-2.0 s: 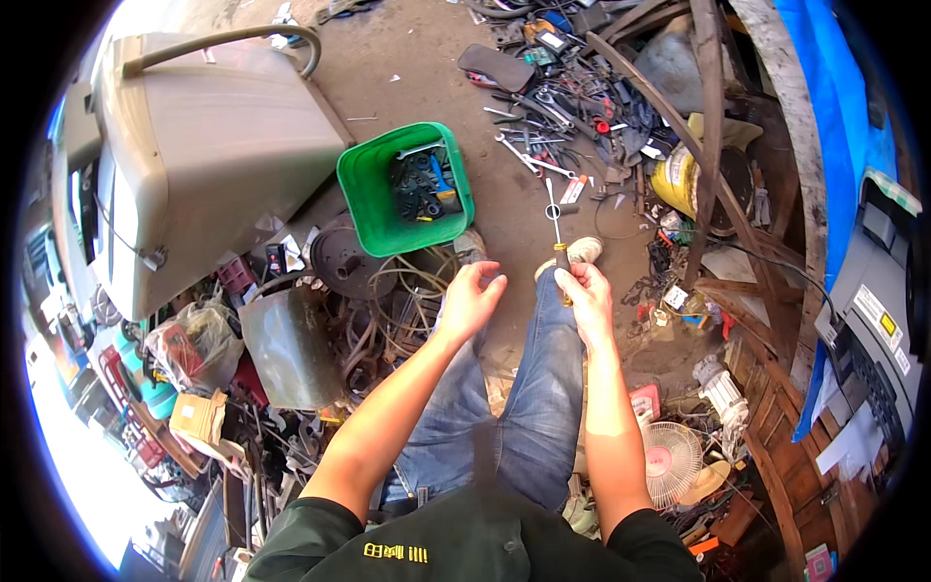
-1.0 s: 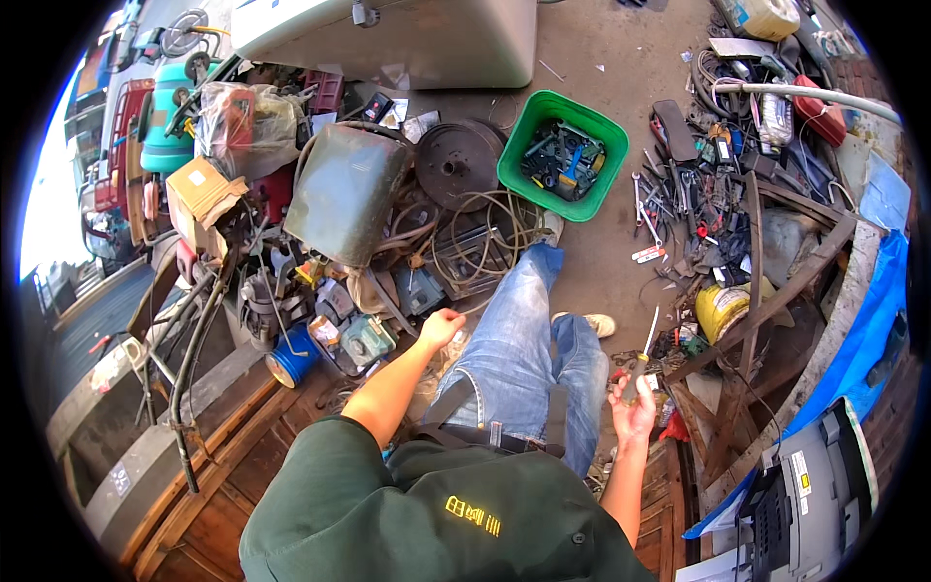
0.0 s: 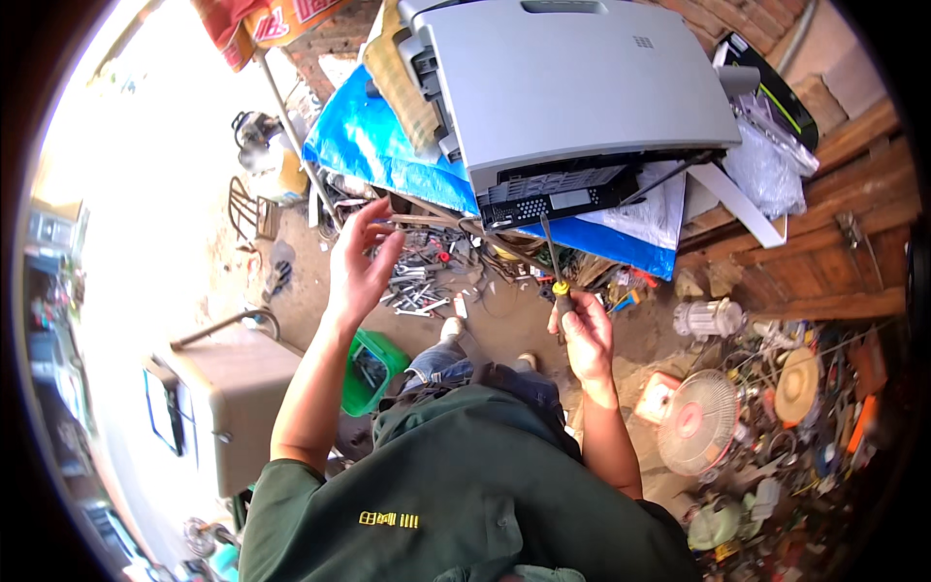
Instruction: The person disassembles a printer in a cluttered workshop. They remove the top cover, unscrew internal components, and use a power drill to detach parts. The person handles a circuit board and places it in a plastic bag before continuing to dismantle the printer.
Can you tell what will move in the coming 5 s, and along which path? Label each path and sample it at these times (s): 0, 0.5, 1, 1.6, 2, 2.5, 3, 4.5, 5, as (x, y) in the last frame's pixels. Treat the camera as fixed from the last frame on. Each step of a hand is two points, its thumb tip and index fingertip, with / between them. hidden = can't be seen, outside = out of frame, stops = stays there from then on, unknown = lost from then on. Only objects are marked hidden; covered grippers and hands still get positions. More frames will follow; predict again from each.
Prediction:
yellow and black screwdriver: (561, 288) (495, 265) (480, 258) (475, 217) (491, 223) (557, 265) (643, 284) (665, 233) (678, 233)
gray printer: (575, 102) (575, 102) (575, 102) (575, 102) (575, 102) (575, 102) (575, 102) (622, 99) (641, 101)
left hand: (399, 239)/(385, 204) (451, 178)/(472, 120) (445, 164)/(476, 121) (450, 159)/(482, 114) (441, 149)/(476, 108) (454, 175)/(471, 116) (572, 157)/(568, 67) (705, 161)/(709, 134) (699, 160)/(710, 133)
right hand: (568, 315)/(563, 297) (504, 297)/(508, 280) (488, 287)/(492, 274) (483, 235)/(487, 218) (501, 247)/(507, 231) (563, 291)/(561, 272) (654, 309)/(643, 292) (681, 250)/(668, 244) (694, 252)/(680, 245)

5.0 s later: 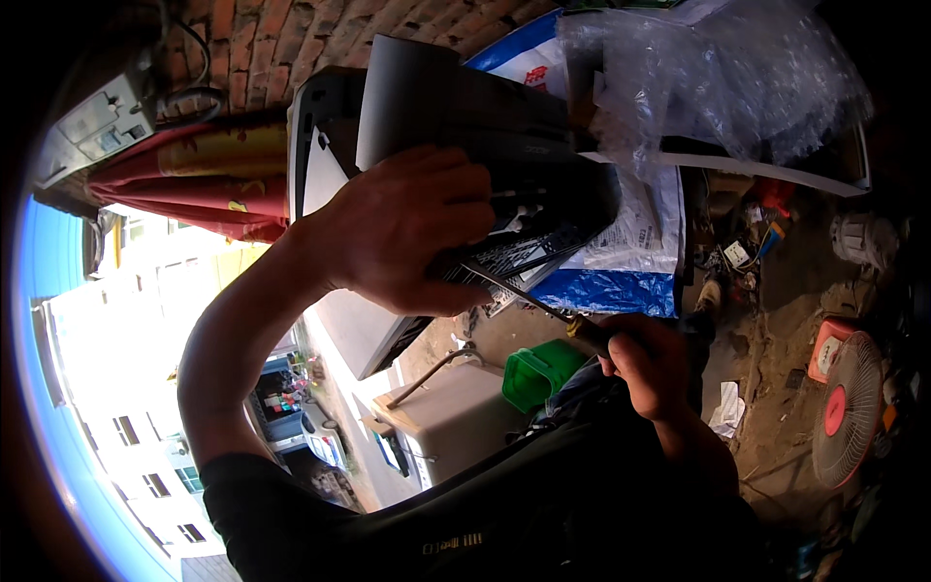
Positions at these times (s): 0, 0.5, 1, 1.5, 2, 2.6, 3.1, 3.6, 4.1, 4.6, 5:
yellow and black screwdriver: (575, 326) (543, 333) (543, 342) (556, 349) (553, 347) (573, 321) (556, 308) (560, 295) (533, 279) (583, 275) (651, 45)
gray printer: (454, 182) (454, 181) (455, 181) (459, 180) (455, 167) (449, 161) (443, 152) (432, 172) (428, 170) (424, 170) (385, 185)
left hand: (471, 287)/(455, 239) (468, 282)/(458, 233) (461, 286)/(455, 233) (404, 307)/(367, 157) (468, 302)/(455, 253) (460, 291)/(448, 257) (451, 294)/(437, 287) (447, 329)/(449, 317) (450, 320)/(449, 328) (467, 317)/(458, 321) (469, 332)/(478, 324)
right hand: (614, 340)/(595, 332) (569, 354)/(553, 345) (576, 374)/(564, 353) (589, 401)/(576, 345) (584, 392)/(575, 339) (600, 351)/(582, 321) (590, 334)/(571, 301) (604, 325)/(580, 289) (559, 290)/(531, 267) (629, 304)/(603, 264) (645, 106)/(633, 113)

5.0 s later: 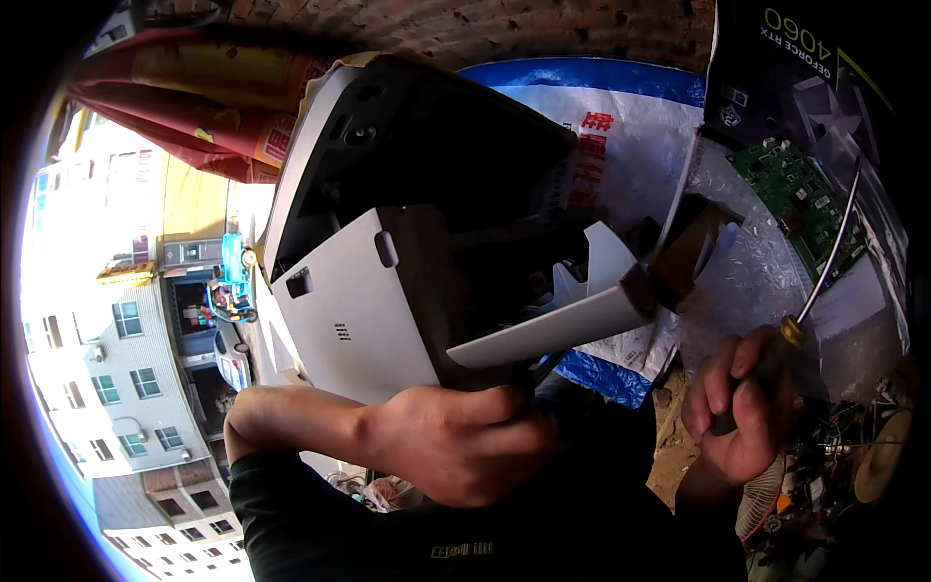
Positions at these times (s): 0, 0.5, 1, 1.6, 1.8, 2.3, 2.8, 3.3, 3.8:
yellow and black screwdriver: (790, 332) (746, 264) (718, 215) (692, 236) (686, 238) (675, 244) (672, 249) (668, 247) (665, 239)
gray printer: (429, 247) (424, 249) (442, 215) (489, 206) (485, 210) (493, 202) (501, 196) (492, 208) (518, 199)
left hand: (499, 446)/(510, 443) (513, 474)/(526, 448) (469, 495)/(464, 481) (408, 260)/(397, 259) (400, 245)/(442, 212) (409, 222)/(448, 189) (383, 205)/(421, 118) (423, 283)/(470, 243) (429, 302)/(461, 278)
right hand: (753, 397)/(735, 357) (656, 387)/(691, 314) (623, 284)/(662, 263) (628, 270)/(646, 263) (625, 275)/(643, 261) (626, 274)/(646, 260) (619, 275)/(647, 260) (618, 276)/(641, 258) (622, 272)/(635, 258)

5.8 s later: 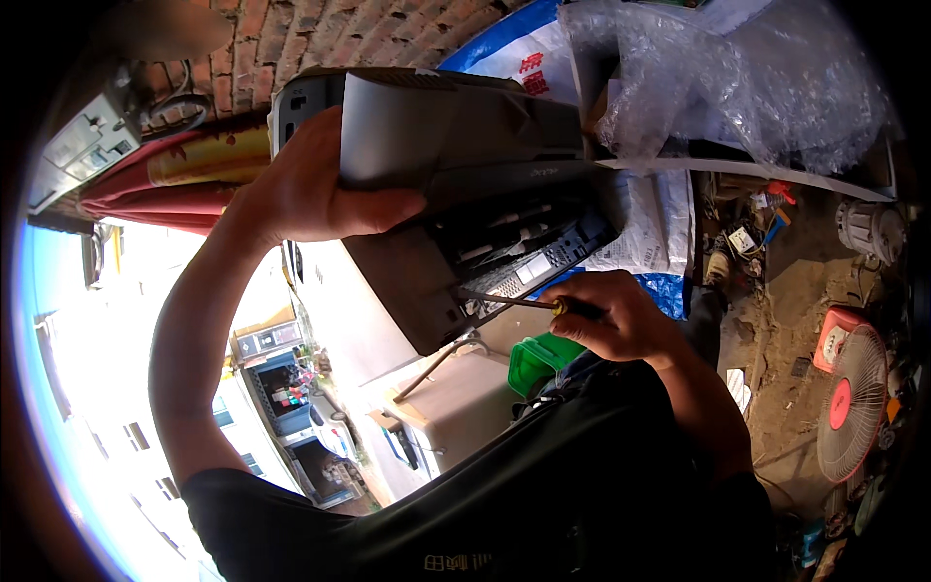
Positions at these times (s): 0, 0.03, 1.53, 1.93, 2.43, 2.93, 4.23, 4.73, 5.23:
yellow and black screwdriver: (560, 306) (560, 305) (565, 301) (557, 306) (546, 354) (525, 375) (484, 380) (478, 339) (463, 371)
gray printer: (444, 204) (443, 203) (459, 204) (452, 197) (434, 234) (428, 240) (418, 250) (412, 242) (410, 240)
left hand: (409, 210)/(408, 142) (408, 210)/(408, 140) (415, 307)/(426, 268) (446, 316)/(449, 291) (435, 303)/(441, 283) (439, 291)/(447, 264) (471, 315)/(464, 278) (478, 311)/(465, 289) (467, 344)/(465, 303)
right hand: (553, 335)/(548, 301) (552, 335)/(544, 301) (560, 327)/(556, 299) (553, 332)/(552, 316) (538, 376)/(545, 340) (513, 393)/(541, 358) (476, 392)/(485, 367) (470, 351)/(473, 327) (459, 386)/(467, 362)

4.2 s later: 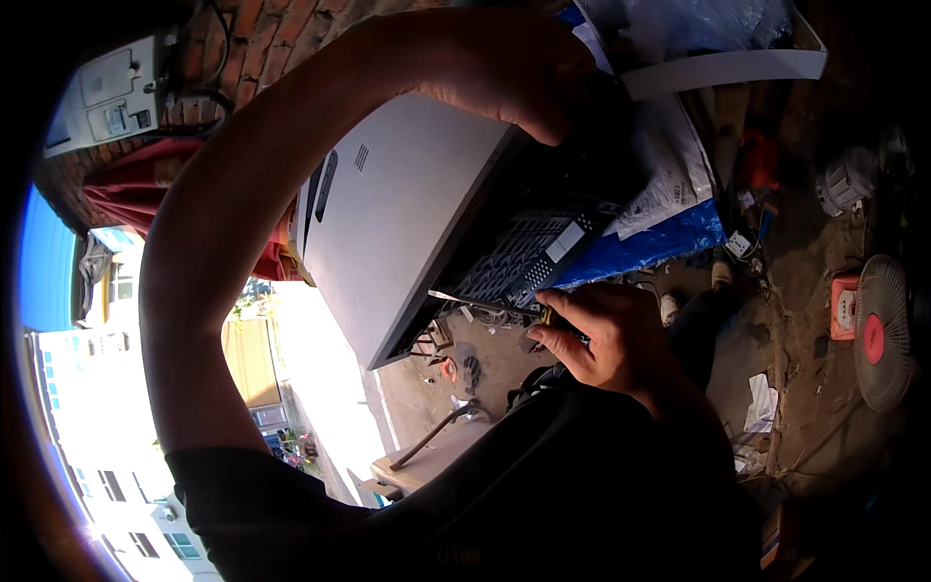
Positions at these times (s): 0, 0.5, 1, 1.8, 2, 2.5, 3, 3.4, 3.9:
yellow and black screwdriver: (547, 314) (526, 287) (515, 316) (494, 306) (501, 317) (511, 288) (549, 270) (567, 248) (582, 251)
gray printer: (451, 204) (444, 198) (442, 193) (425, 213) (425, 213) (421, 208) (420, 203) (469, 167) (503, 156)
left hand: (556, 138)/(543, 114) (563, 135)/(547, 113) (568, 130)/(553, 116) (286, 361)/(287, 337) (421, 377)/(405, 351) (378, 328)/(412, 318) (389, 321)/(430, 307) (383, 327)/(446, 314) (409, 297)/(438, 316)
right hand: (538, 333)/(546, 297) (517, 304)/(518, 273) (510, 339)/(519, 303) (494, 326)/(489, 291) (494, 330)/(494, 304) (502, 301)/(504, 277) (540, 289)/(545, 263) (545, 260)/(571, 240) (564, 249)/(588, 254)

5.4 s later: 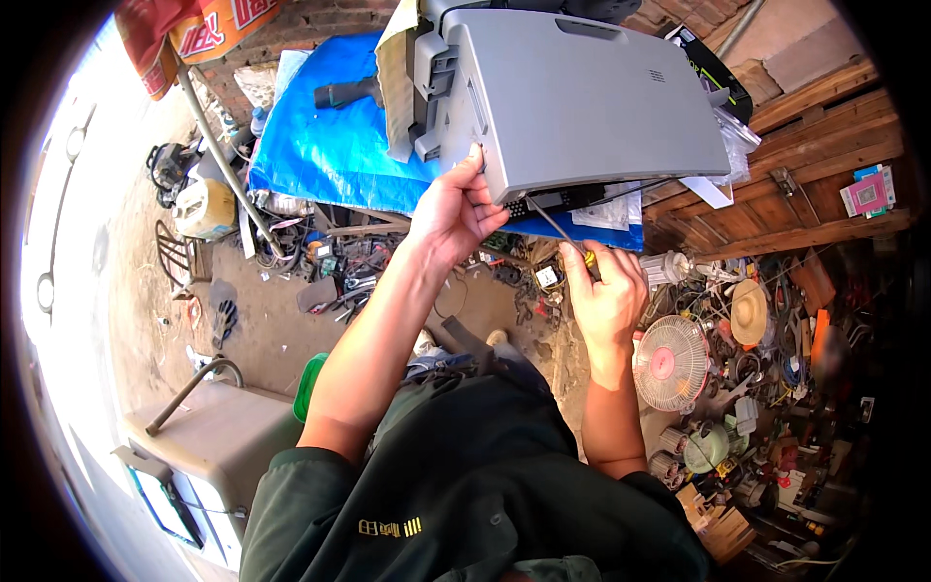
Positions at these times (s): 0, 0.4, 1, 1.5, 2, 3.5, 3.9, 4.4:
yellow and black screwdriver: (588, 258) (590, 223) (547, 243) (638, 269) (725, 201) (754, 181) hidden hidden
gray printer: (560, 109) (566, 101) (568, 104) (569, 109) (543, 115) (547, 122) (568, 110) (566, 110)
left hand: (471, 148)/(479, 182) (469, 144)/(479, 178) (462, 141)/(471, 175) (462, 158)/(480, 163) (404, 79)/(418, 82) (434, 21)/(423, 13) (557, 232)/(474, 136) (543, 214)/(484, 160)
right hand: (566, 250)/(586, 244) (566, 220)/(584, 210) (532, 233)/(541, 233) (623, 242)/(620, 254) (697, 190)/(708, 171) (745, 189)/(719, 140) (754, 163)/(732, 139) (746, 160)/(730, 152)

